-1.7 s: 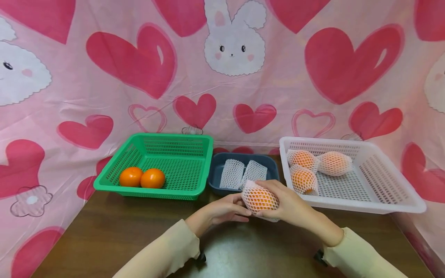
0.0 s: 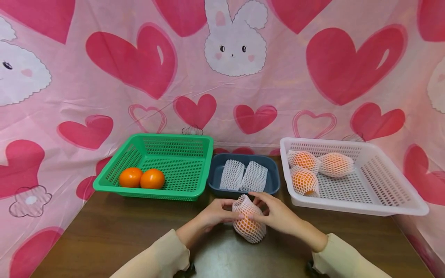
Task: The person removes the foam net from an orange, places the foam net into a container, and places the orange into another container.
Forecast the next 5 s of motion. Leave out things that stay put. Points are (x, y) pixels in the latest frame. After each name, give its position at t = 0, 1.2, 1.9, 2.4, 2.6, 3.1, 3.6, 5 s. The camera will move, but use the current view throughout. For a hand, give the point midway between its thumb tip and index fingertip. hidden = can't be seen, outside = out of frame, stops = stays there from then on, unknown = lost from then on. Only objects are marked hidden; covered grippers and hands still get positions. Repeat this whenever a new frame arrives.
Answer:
orange: (249, 224) (247, 224) (246, 228) (248, 228) (245, 228) (243, 223) (244, 224) (237, 224)
white foam net: (248, 219) (247, 223) (246, 225) (248, 226) (245, 226) (243, 220) (244, 221) (238, 220)
left hand: (243, 213) (241, 210) (244, 211) (245, 217) (242, 215) (243, 211) (243, 215) (234, 212)
right hand: (249, 207) (248, 213) (247, 212) (249, 221) (248, 219) (246, 213) stops

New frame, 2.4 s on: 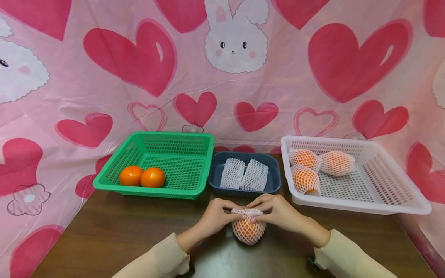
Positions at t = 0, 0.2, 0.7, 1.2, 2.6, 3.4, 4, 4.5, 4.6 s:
orange: (248, 227) (246, 227) (243, 222) (245, 223) (238, 223) (235, 223) (231, 225) stops
white foam net: (248, 225) (246, 225) (243, 219) (245, 220) (239, 219) (236, 218) (232, 217) (231, 211) (230, 209)
left hand: (246, 216) (243, 214) (243, 210) (244, 214) (234, 211) (239, 217) (231, 208) (237, 211) (236, 212)
right hand: (250, 220) (249, 217) (247, 212) (248, 213) (245, 213) (243, 215) (239, 215) (237, 214) (236, 213)

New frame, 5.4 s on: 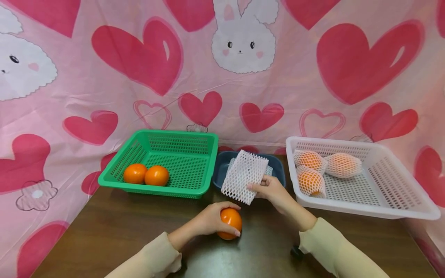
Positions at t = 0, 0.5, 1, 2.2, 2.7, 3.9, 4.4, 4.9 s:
orange: (229, 224) (228, 223) (228, 223) (228, 223) (228, 224) (223, 206) (205, 180) (188, 169)
white foam net: (245, 176) (242, 167) (232, 167) (230, 171) (230, 172) (231, 168) stops
left hand: (240, 222) (239, 222) (239, 221) (237, 224) (235, 226) (230, 203) (209, 174) (192, 164)
right hand: (248, 184) (246, 169) (237, 170) (231, 181) (232, 180) (221, 178) (214, 178) (209, 178)

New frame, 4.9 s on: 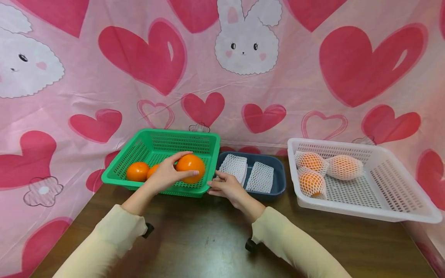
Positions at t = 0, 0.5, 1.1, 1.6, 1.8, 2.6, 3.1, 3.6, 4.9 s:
orange: (190, 168) (186, 170) (184, 176) (182, 178) stops
left hand: (194, 163) (191, 166) (188, 176) (188, 177) (188, 177) (188, 175) (194, 161) (208, 161) (263, 166)
right hand: (210, 178) (210, 177) (211, 178) (211, 178) (211, 178) (213, 177) (221, 174) (241, 168) (318, 167)

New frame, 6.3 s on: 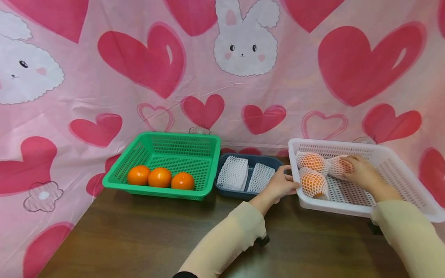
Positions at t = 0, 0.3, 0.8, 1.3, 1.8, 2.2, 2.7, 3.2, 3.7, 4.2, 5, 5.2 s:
orange: (343, 168) (345, 170) (346, 173) (346, 174) (348, 178) (346, 179) (348, 180) (353, 180) (350, 176) (329, 176) (292, 195) (285, 204)
white foam net: (339, 167) (342, 170) (342, 172) (342, 173) (345, 177) (343, 179) (345, 179) (349, 178) (345, 174) (325, 173) (289, 192) (281, 202)
left hand: (299, 177) (299, 177) (299, 177) (299, 177) (299, 177) (299, 177) (299, 178) (298, 179) (297, 182) (294, 187) (274, 198) (269, 203)
right hand: (346, 167) (352, 169) (352, 175) (349, 175) (352, 179) (348, 181) (351, 182) (353, 181) (347, 178) (323, 176) (286, 194) (278, 202)

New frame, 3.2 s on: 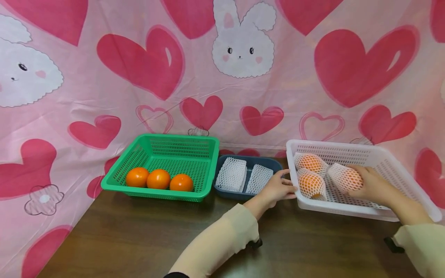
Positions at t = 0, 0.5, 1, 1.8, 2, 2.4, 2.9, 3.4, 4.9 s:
orange: (350, 180) (346, 177) (325, 176) (289, 195) (283, 204) (268, 214) (261, 220) (259, 221) (258, 227)
white foam net: (346, 178) (342, 174) (321, 173) (286, 192) (279, 202) (265, 213) (260, 218) (258, 219) (258, 224)
left hand: (296, 180) (295, 183) (292, 187) (272, 198) (267, 204) (258, 206) (253, 209) (250, 209) (255, 219)
right hand: (350, 181) (345, 178) (320, 177) (284, 194) (276, 202) (264, 213) (259, 215) (256, 208) (264, 219)

